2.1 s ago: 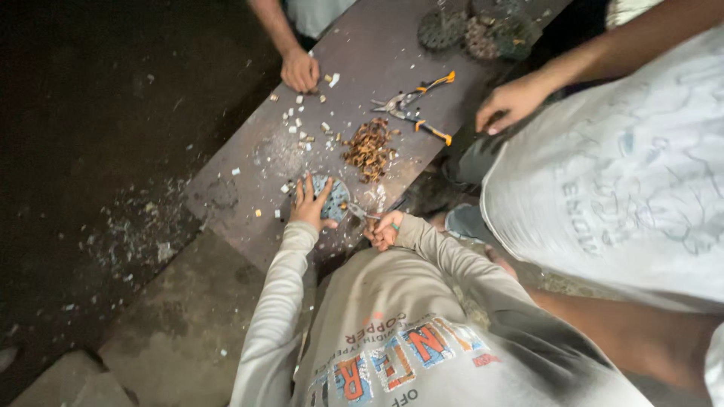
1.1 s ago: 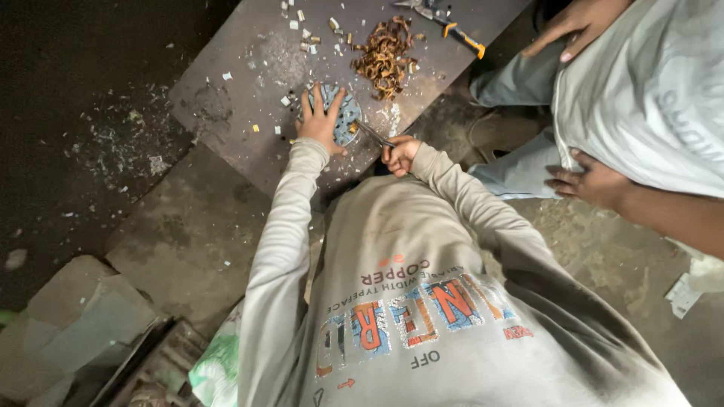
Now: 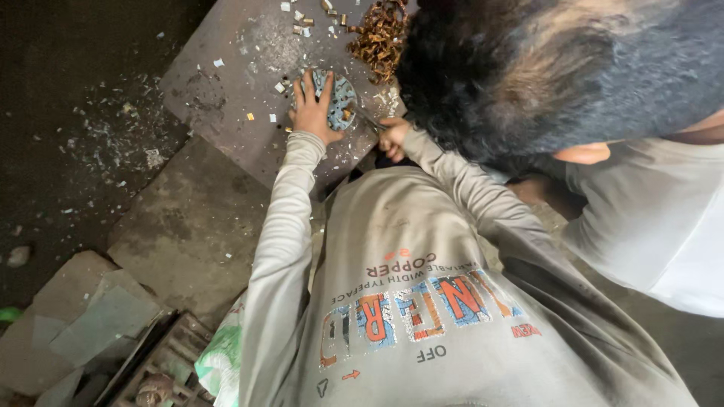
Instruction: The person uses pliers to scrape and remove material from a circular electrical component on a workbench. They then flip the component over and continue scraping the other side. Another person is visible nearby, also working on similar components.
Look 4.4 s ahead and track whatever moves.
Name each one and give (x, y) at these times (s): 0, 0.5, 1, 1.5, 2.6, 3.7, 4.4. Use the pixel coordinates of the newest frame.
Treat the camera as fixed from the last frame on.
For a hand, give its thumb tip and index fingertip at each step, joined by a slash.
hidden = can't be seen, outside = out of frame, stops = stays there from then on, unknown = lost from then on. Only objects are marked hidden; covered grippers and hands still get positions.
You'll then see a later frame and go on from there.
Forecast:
teal-handled needle-nose pliers: (372, 122) (373, 129) (368, 127) (362, 124) (377, 90) (373, 101) (373, 101)
left hand: (343, 140)/(331, 72) (340, 141)/(334, 74) (341, 140)/(333, 73) (338, 140)/(330, 72) (350, 128)/(343, 120) (341, 107)/(304, 66) (317, 91)/(287, 74)
right hand: (380, 141)/(376, 138) (379, 147)/(374, 142) (381, 144)/(376, 134) (373, 150)/(366, 143) (377, 107)/(378, 100) (439, 182)/(442, 182) (452, 223)/(449, 220)

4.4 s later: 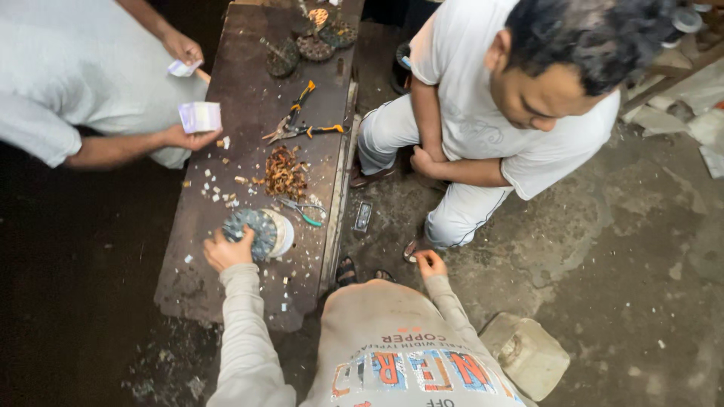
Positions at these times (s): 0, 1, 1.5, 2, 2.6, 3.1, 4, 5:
round slotted metal stator with shaft: (251, 233) (310, 292) (267, 339) (267, 348) (274, 339) (264, 320) (285, 310) (275, 317)
left hand: (245, 228)/(219, 231) (312, 283)/(326, 269) (244, 306)/(265, 304) (251, 318)/(260, 312) (247, 316)/(256, 308) (248, 304)/(250, 304) (249, 296)/(256, 283) (250, 290)/(258, 289)
right hand: (415, 252)/(413, 253) (310, 295)/(309, 266) (258, 332)/(261, 310) (256, 340)/(262, 323) (269, 329)/(277, 317) (266, 314)/(278, 307) (295, 307)/(305, 305) (281, 314)/(291, 310)

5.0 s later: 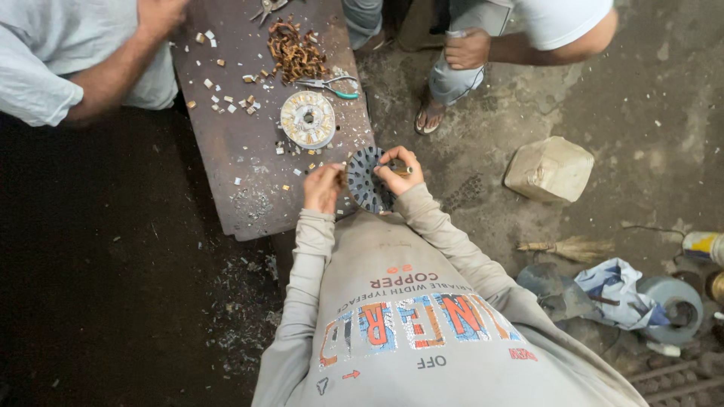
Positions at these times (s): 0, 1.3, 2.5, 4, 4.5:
round slotted metal stator with shaft: (371, 180) (365, 172) (375, 160) (402, 122) (393, 135)
left hand: (332, 167)/(338, 164) (344, 166)/(334, 163) (368, 174)/(363, 163) (352, 140)/(345, 114) (360, 126)/(360, 110)
right hand: (379, 171)/(387, 164) (374, 154)/(383, 137) (392, 154)/(398, 150) (418, 113)/(437, 96) (413, 125)/(425, 78)

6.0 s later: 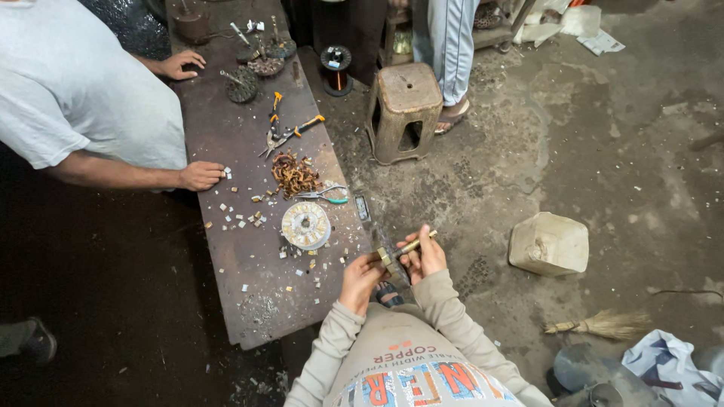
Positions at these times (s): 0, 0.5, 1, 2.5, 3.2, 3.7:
left hand: (381, 268)/(383, 257) (378, 267)/(384, 266) (372, 264)/(378, 279) (391, 289)/(401, 289) (320, 252)/(318, 255) (313, 243)/(310, 241)
right hand: (429, 229)/(411, 238) (418, 235)/(414, 244) (398, 285)/(407, 280) (271, 109)/(278, 116) (352, 181)/(358, 187) (330, 203)/(326, 214)

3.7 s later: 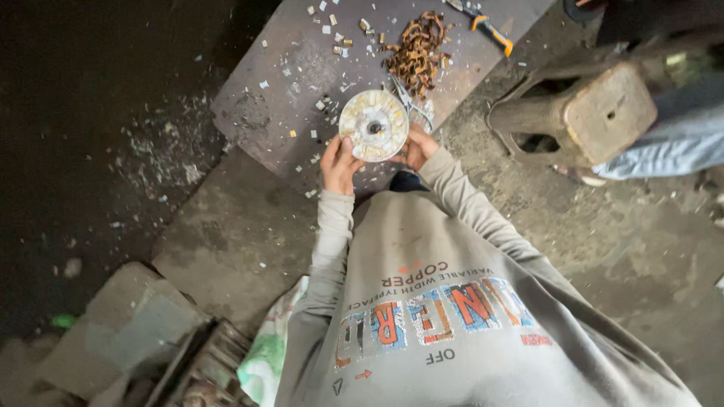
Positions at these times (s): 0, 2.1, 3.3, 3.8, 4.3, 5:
white plastic spool: (373, 125) (90, 131) (319, 151) (337, 142) (346, 158) (334, 167)
left hand: (347, 141)/(350, 132) (244, 266)/(244, 257) (280, 158)/(300, 149) (286, 161)/(289, 150) (325, 159)/(313, 150) (312, 163)/(307, 157)
right hand: (405, 126)/(392, 123) (93, 107)/(65, 46) (332, 168)/(310, 150) (345, 153)/(337, 132) (362, 156)/(369, 144) (419, 155)/(426, 152)

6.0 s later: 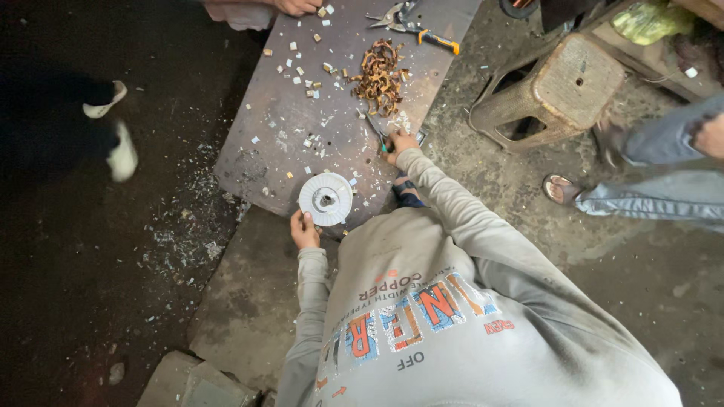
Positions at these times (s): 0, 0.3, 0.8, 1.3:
teal-handled needle-nose pliers: (381, 137) (367, 160) (371, 167) (371, 167)
left hand: (308, 208)/(303, 204) (308, 208)/(304, 203) (356, 158)/(330, 132) (383, 119)/(355, 67)
right hand: (382, 154)/(386, 143) (372, 177)/(376, 165) (383, 159)/(393, 135) (381, 106)/(408, 62)

